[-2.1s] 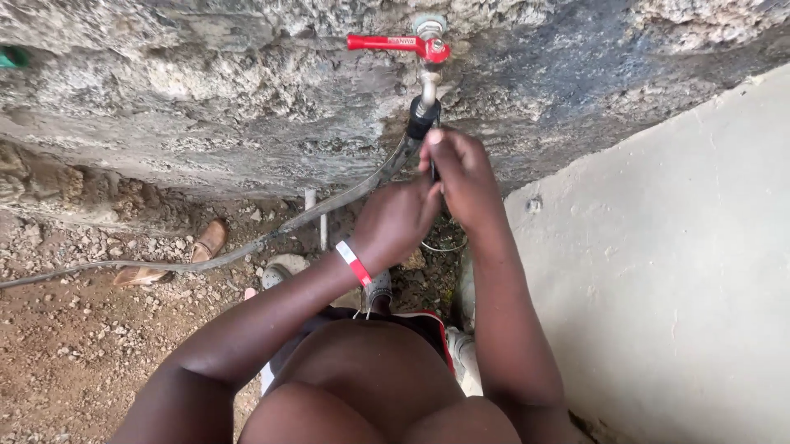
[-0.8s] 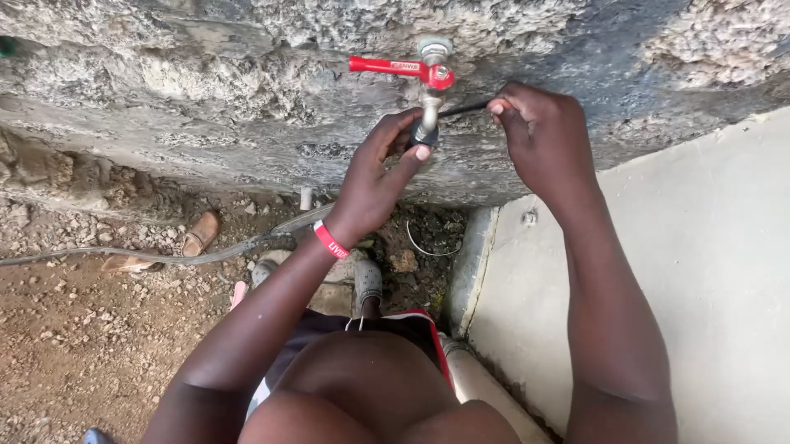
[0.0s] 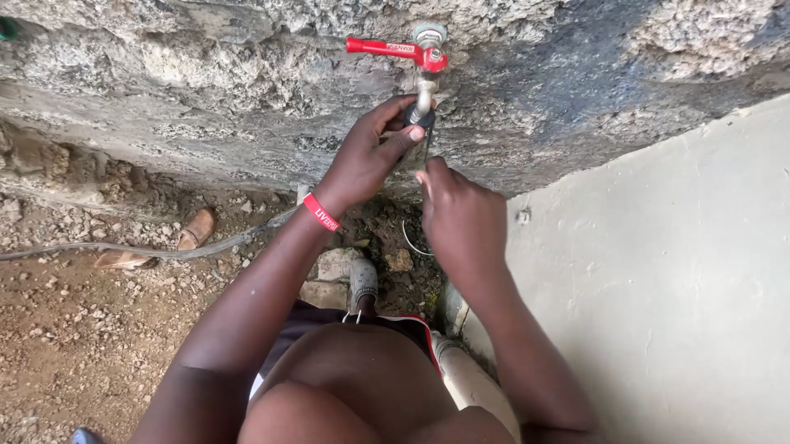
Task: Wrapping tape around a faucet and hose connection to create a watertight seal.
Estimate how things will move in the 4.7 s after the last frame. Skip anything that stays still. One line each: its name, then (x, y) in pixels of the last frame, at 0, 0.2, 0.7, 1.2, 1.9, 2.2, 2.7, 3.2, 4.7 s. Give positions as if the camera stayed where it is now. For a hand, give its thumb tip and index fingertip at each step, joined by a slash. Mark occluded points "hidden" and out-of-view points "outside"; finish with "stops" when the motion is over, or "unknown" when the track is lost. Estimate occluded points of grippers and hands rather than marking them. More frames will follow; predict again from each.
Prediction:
black rubber tape strip: (427, 133) (417, 135) (420, 132) (424, 128) (420, 148) (412, 138) (410, 147) (413, 155) (446, 146)
left hand: (421, 129)/(423, 97) (411, 136)/(404, 103) (429, 159)/(413, 164) (414, 150)/(412, 160) (395, 145)/(374, 153) (398, 135)/(377, 139) (403, 121)/(395, 127) (419, 121)/(426, 133) (417, 136)/(414, 130)
right hand: (433, 182)/(429, 171) (422, 180)/(421, 165) (388, 205)/(389, 204) (409, 209)/(403, 187) (346, 184)/(343, 174) (342, 175)/(344, 159) (430, 186)/(417, 185) (408, 131)/(417, 127) (484, 184)/(506, 204)

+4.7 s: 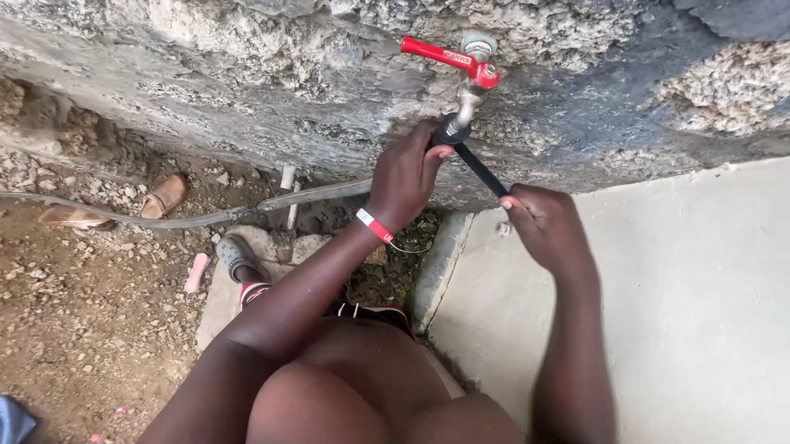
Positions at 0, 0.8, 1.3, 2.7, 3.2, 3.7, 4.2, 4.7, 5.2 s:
black rubber tape strip: (470, 158) (429, 135) (401, 158) (426, 131) (426, 137) (441, 137) (440, 156) hidden hidden
left hand: (449, 145)/(443, 137) (443, 151)/(443, 138) (400, 126)/(390, 145) (444, 140)/(429, 132) (446, 142)/(405, 100) (440, 142)/(428, 112) (438, 133)/(460, 134) (450, 170)/(500, 169) (453, 149)/(499, 154)
right hand: (503, 202)/(520, 225) (382, 180)/(392, 202) (401, 104)/(433, 135) (420, 127)/(414, 74) (432, 113)/(432, 107) (475, 151)/(469, 159) (469, 151)/(465, 169) (455, 163)/(452, 153) (459, 164)/(475, 148)

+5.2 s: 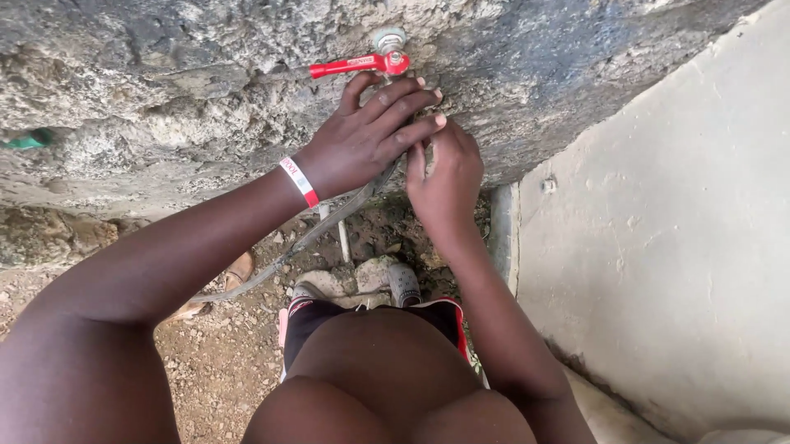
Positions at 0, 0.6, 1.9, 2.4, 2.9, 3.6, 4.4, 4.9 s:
left hand: (407, 132)/(440, 117) (416, 138)/(434, 112) (409, 139)/(390, 124) (407, 138)/(391, 126) (406, 137)/(389, 125) (400, 139)/(378, 107) (395, 128)/(409, 127) (399, 140)/(429, 120)
right hand: (417, 142)/(423, 122) (423, 146)/(415, 135) (437, 132)/(430, 104) (411, 136)/(415, 122) (426, 121)/(421, 118) (422, 134)/(419, 137) (424, 139)/(413, 136) (424, 144)/(417, 117)

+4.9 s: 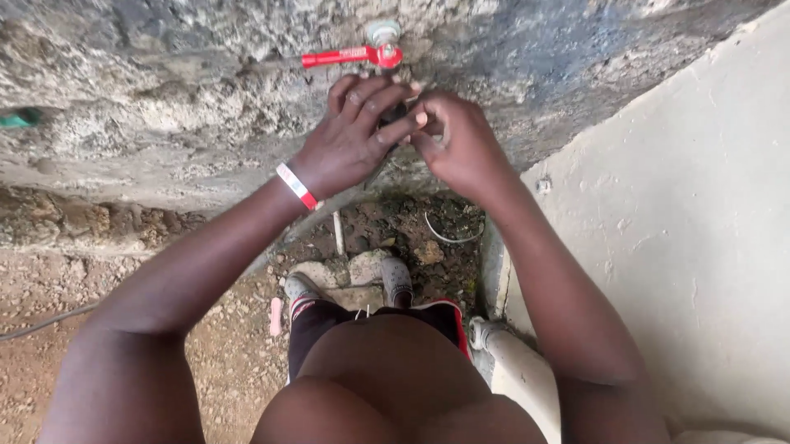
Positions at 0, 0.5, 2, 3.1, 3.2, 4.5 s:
left hand: (390, 136)/(419, 117) (380, 145)/(429, 135) (392, 135)/(416, 121) (394, 134)/(372, 128) (393, 132)/(372, 125) (346, 127)/(366, 97)
right hand: (413, 141)/(407, 113) (398, 129)/(393, 119) (410, 149)/(406, 133) (404, 142)/(410, 130) (403, 146)/(409, 129) (404, 109)/(396, 126)

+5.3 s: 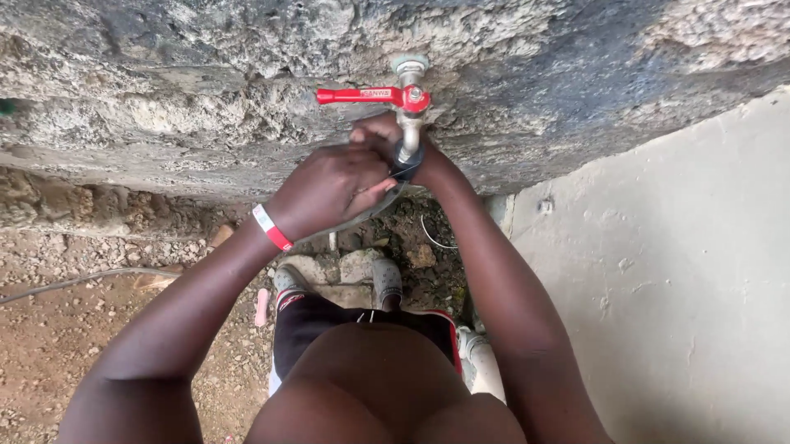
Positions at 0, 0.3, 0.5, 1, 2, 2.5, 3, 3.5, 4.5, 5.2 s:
black rubber tape strip: (405, 166) (403, 168) (403, 171) (396, 171) (405, 175) (401, 173) (407, 166) (419, 155) (394, 179) hidden
left hand: (394, 181)/(375, 194) (385, 200)/(376, 221) (380, 200)/(363, 227) (355, 169)/(339, 185) (412, 165)/(421, 157) (378, 153)/(391, 153) (427, 173)/(414, 157) (424, 168)/(411, 160) (425, 167)/(414, 140) (411, 183)/(405, 176)
right hand: (360, 138)/(351, 145) (402, 137)/(397, 138) (433, 133)/(417, 132) (415, 141)/(399, 139) (400, 158)/(389, 150) (418, 150)/(413, 144) (424, 159)/(436, 166) (474, 140)/(478, 160) (347, 245)/(364, 260) (407, 136)/(410, 162)

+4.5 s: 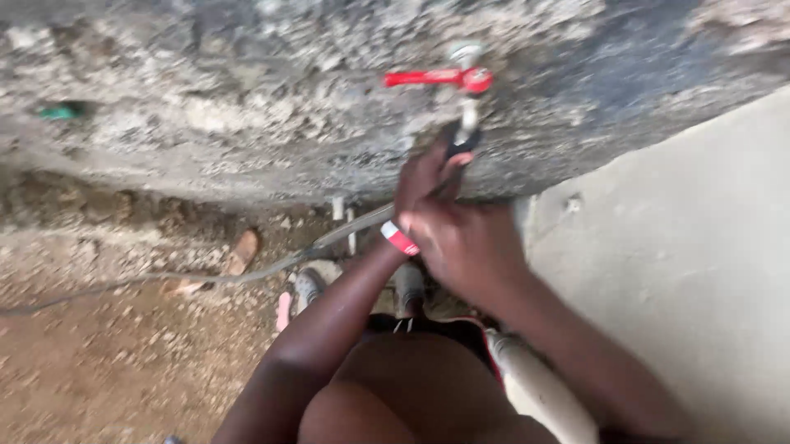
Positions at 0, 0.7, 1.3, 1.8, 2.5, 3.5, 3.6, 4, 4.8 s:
left hand: (476, 149)/(461, 126) (459, 166)/(453, 160) (420, 144)/(417, 170) (427, 155)/(429, 172) (467, 154)/(447, 143) (466, 148)/(432, 117) (465, 153)/(444, 134) (478, 140)/(506, 148) (462, 145)/(503, 143)
right hand: (410, 220)/(426, 234) (449, 124)/(454, 149) (443, 130)/(434, 141) (428, 129)/(426, 146) (527, 132)/(519, 119) (501, 156)/(495, 164) (493, 157)/(496, 163) (495, 167)/(491, 169) (485, 161)/(482, 145)

